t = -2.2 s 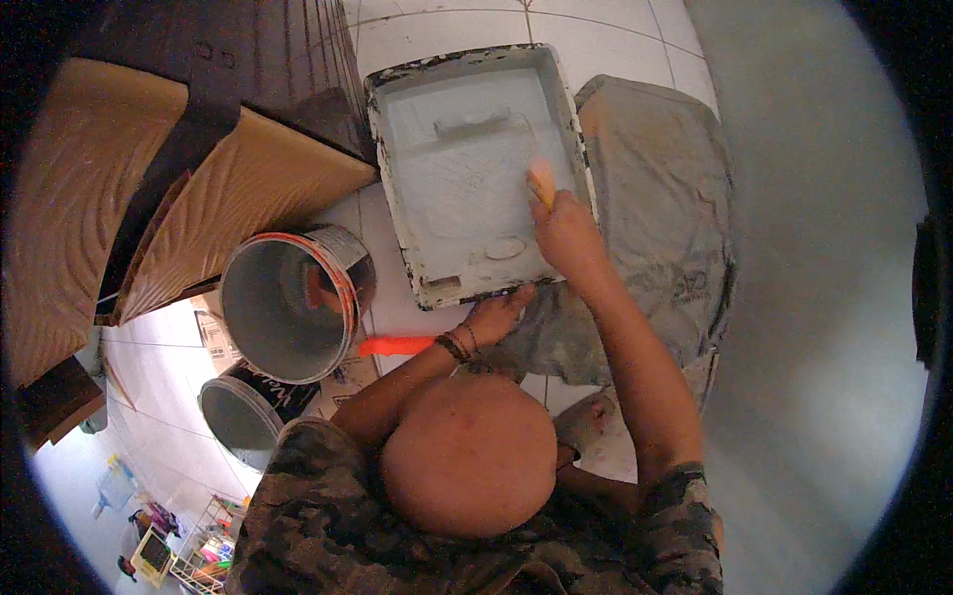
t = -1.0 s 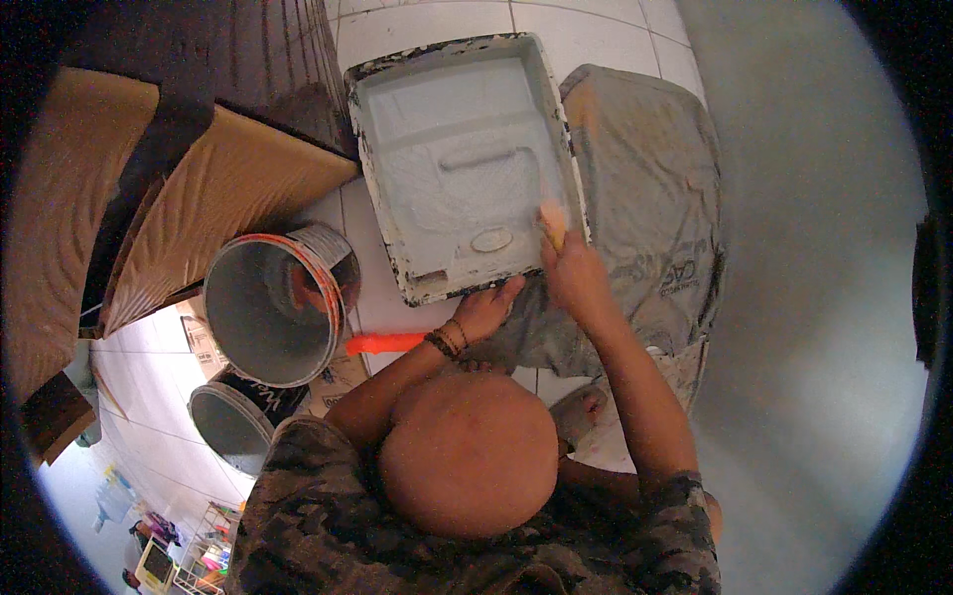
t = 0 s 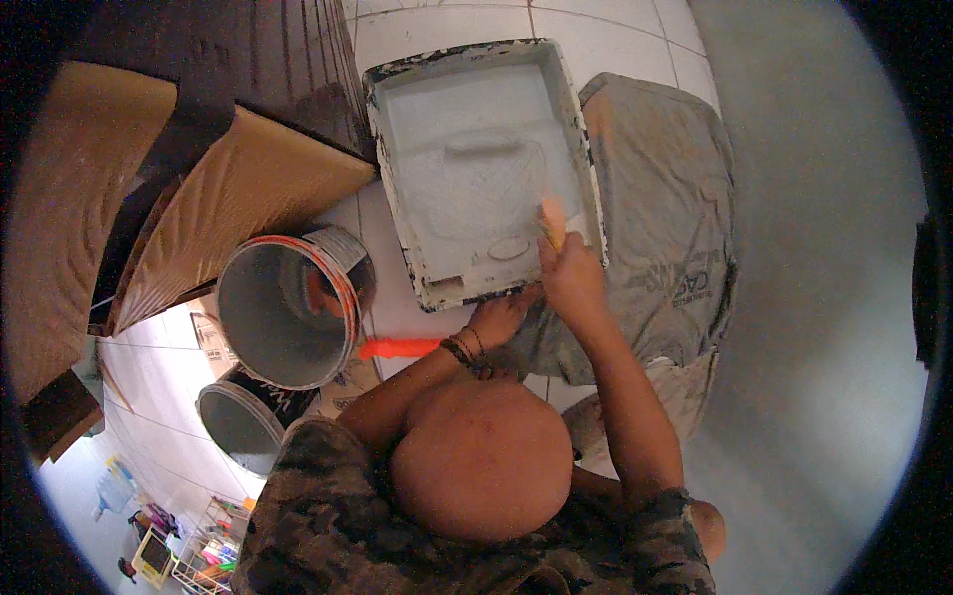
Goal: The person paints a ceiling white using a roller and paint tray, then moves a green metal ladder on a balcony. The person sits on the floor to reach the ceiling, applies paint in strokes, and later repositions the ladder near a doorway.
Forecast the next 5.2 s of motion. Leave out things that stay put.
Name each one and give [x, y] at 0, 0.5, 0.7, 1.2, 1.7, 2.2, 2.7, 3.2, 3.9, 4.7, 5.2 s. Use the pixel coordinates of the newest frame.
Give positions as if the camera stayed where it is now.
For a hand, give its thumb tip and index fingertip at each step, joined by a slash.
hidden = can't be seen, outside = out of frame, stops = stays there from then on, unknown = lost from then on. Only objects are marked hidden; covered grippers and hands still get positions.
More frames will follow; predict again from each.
small paint roller with yellow handle: [541, 170] [557, 157] [560, 154] [557, 174] [533, 180] [652, 209] [766, 382] [806, 451] [824, 465] [773, 528] [828, 496]
paint tray: [482, 173] [476, 172] [480, 173] [481, 173] [450, 164] [448, 157] [461, 131] [470, 131] stops
left hand: [526, 307]/[532, 287] [518, 309]/[524, 285] [527, 306]/[526, 285] [535, 296]/[527, 302] [509, 297]/[509, 284] [536, 282]/[526, 273] [536, 262]/[512, 241] [792, 289]/[795, 246] [654, 202]/[647, 176] [670, 329]/[685, 298] [674, 322]/[680, 306]
right hand: [542, 243]/[561, 249] [558, 225]/[576, 225] [557, 234]/[575, 233] [559, 250]/[577, 251] [517, 274]/[534, 248] [605, 301]/[611, 285] [718, 381]/[699, 375] [787, 458]/[777, 437] [799, 461]/[778, 434] [740, 518]/[733, 487] [803, 477]/[789, 450]

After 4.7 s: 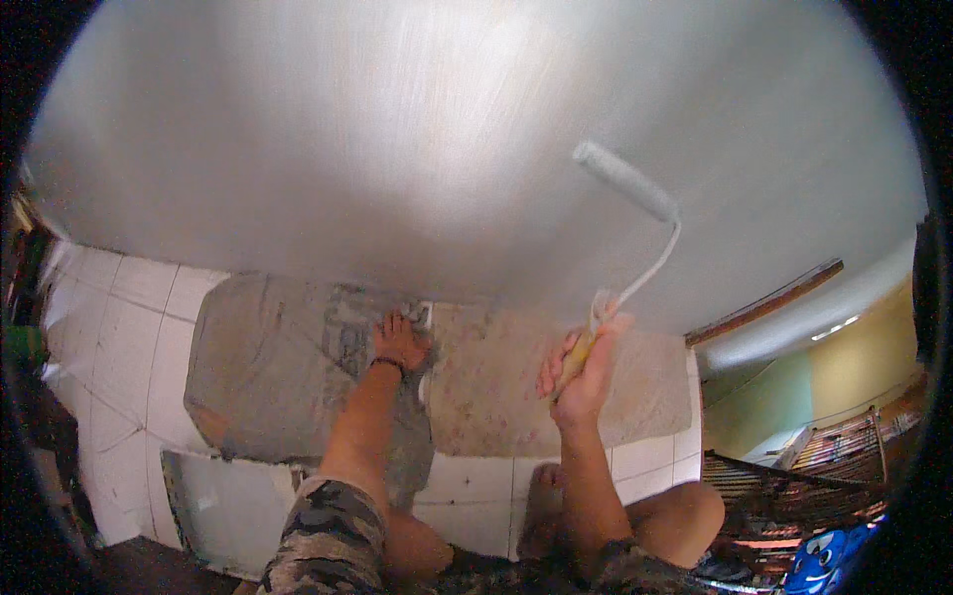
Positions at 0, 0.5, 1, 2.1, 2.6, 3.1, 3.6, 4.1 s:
small paint roller with yellow handle: [660, 260] [625, 165] [531, 199] [566, 152] [578, 150] [519, 248] [576, 170] [548, 219]
left hand: [427, 342]/[403, 316] [419, 339]/[408, 326] [317, 349]/[311, 346] [322, 353]/[304, 336] [333, 363]/[303, 340] [337, 369]/[304, 337] [338, 370]/[306, 339] [327, 369]/[303, 339]
right hand: [618, 334]/[569, 346] [573, 239]/[529, 267] [497, 263]/[477, 287] [513, 218]/[495, 232] [526, 219]/[492, 245] [491, 293]/[475, 310] [524, 228]/[508, 247] [500, 269]/[478, 287]

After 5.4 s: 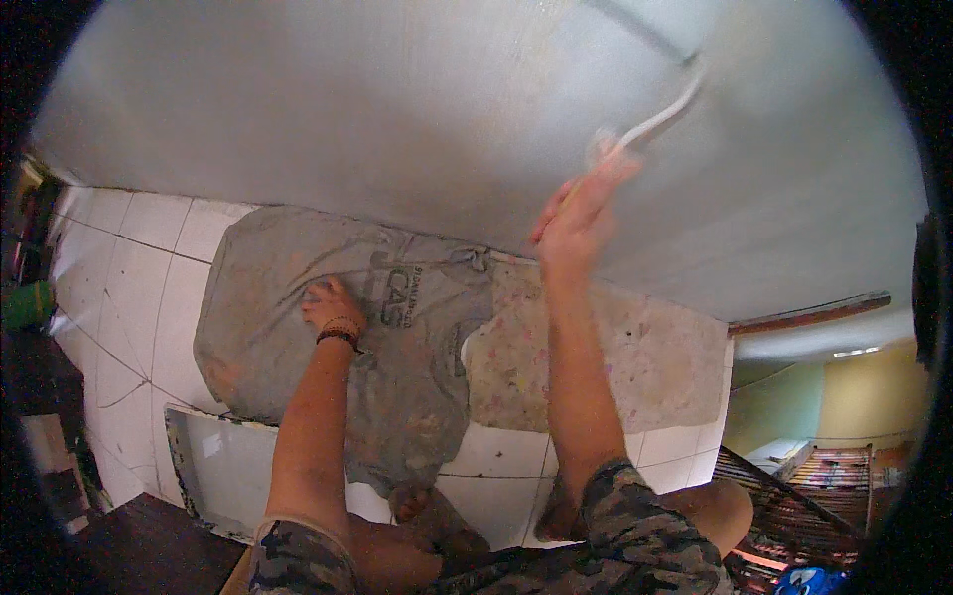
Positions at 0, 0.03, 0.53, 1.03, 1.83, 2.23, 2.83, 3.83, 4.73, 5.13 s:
small paint roller with yellow handle: [673, 109] [689, 95] [643, 123] [594, 143] [536, 224] [542, 211] [497, 268] [507, 281] [491, 258] [482, 265]
left hand: [347, 307]/[328, 280] [349, 306]/[329, 280] [357, 304]/[332, 274] [349, 300]/[330, 272] [355, 300]/[336, 272] [357, 301]/[331, 270] [355, 303]/[328, 269] [421, 309]/[420, 272] [446, 308]/[442, 270] [446, 307]/[445, 270]
right hand: [587, 190]/[553, 212] [612, 159]/[573, 183] [584, 189]/[553, 213] [541, 204]/[525, 214] [496, 274]/[490, 282] [503, 261]/[497, 262] [485, 304]/[475, 328] [504, 316]/[493, 338] [485, 286]/[478, 312] [479, 286]/[471, 312]

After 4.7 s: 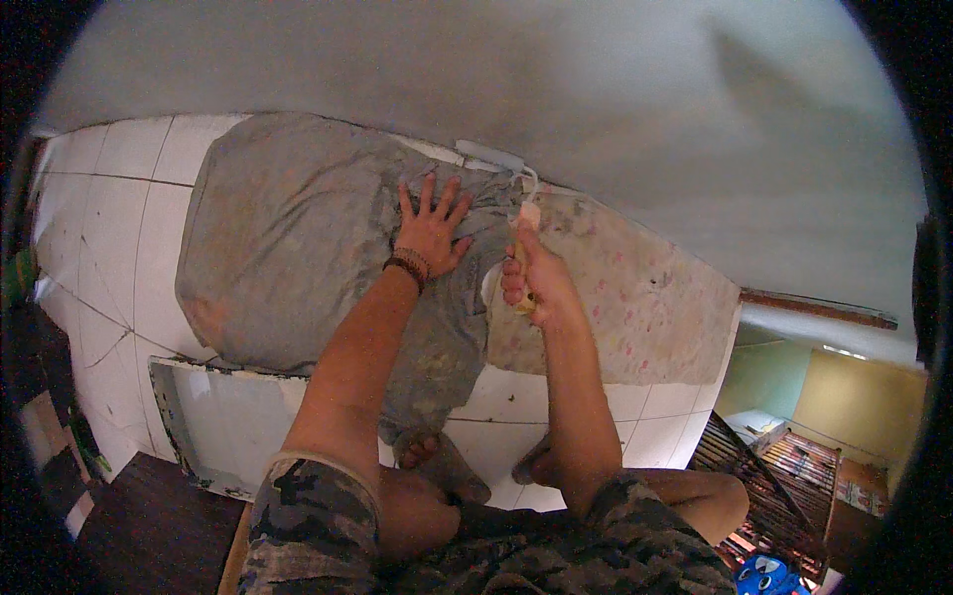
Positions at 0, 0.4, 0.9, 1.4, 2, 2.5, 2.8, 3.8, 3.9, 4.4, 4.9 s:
small paint roller with yellow handle: [532, 190] [520, 196] [553, 177] [542, 179] [618, 152] [648, 138] [558, 211] [550, 196] [561, 193] [563, 209] [583, 203]
right hand: [522, 221]/[509, 250] [514, 220]/[501, 249] [538, 226]/[521, 258] [540, 221]/[521, 252] [607, 232]/[570, 266] [627, 235]/[582, 274] [550, 251]/[536, 278] [550, 228]/[531, 257] [556, 232]/[537, 262] [557, 241]/[546, 269] [581, 240]/[565, 272]

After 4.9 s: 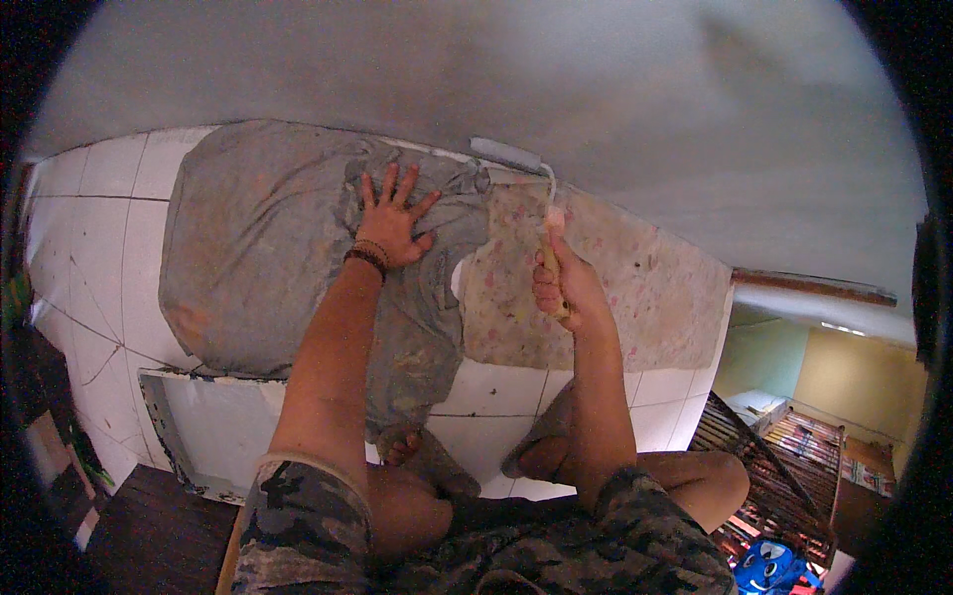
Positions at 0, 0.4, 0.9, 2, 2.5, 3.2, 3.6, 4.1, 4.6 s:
small paint roller with yellow handle: [552, 189] [565, 186] [576, 202] [600, 188] [601, 188] [580, 176] [610, 178] [616, 201] [621, 172]
left hand: [430, 236]/[437, 192] [426, 236]/[433, 191] [448, 231]/[450, 187] [456, 221]/[456, 178] [423, 214]/[423, 184] [347, 213]/[340, 188] [331, 224]/[320, 200] [345, 221]/[331, 200] [326, 228]/[315, 209]
right hand: [552, 227]/[538, 261] [563, 231]/[549, 262] [576, 241]/[558, 271] [594, 240]/[574, 274] [592, 247]/[567, 275] [572, 226]/[555, 261] [606, 227]/[580, 262] [613, 228]/[599, 265] [579, 228]/[559, 247]

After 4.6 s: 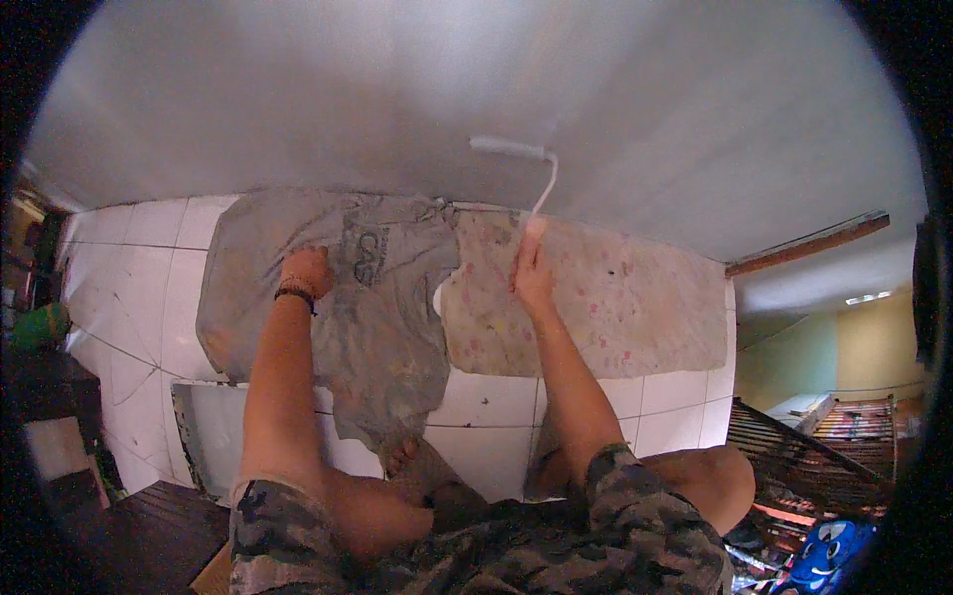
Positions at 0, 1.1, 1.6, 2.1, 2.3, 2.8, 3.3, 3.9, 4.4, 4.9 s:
small paint roller with yellow handle: [549, 184] [564, 126] outside outside [570, 23] outside outside outside [613, 74] [533, 204]
left hand: [328, 271]/[319, 258] [298, 271]/[292, 261] [294, 271]/[286, 260] [285, 264]/[281, 251] [298, 261]/[291, 248] [294, 272]/[289, 262] [274, 284]/[269, 273] [271, 288]/[263, 277] [272, 282]/[266, 273] [282, 285]/[273, 274]
right hand: [524, 238]/[515, 260] [538, 167]/[532, 158] [591, 29]/[579, 43] [570, 2]/[581, 4] [538, 97]/[544, 74] outside outside/[577, 31] [646, 21]/[605, 56] [579, 135]/[568, 137] [512, 249]/[512, 243]

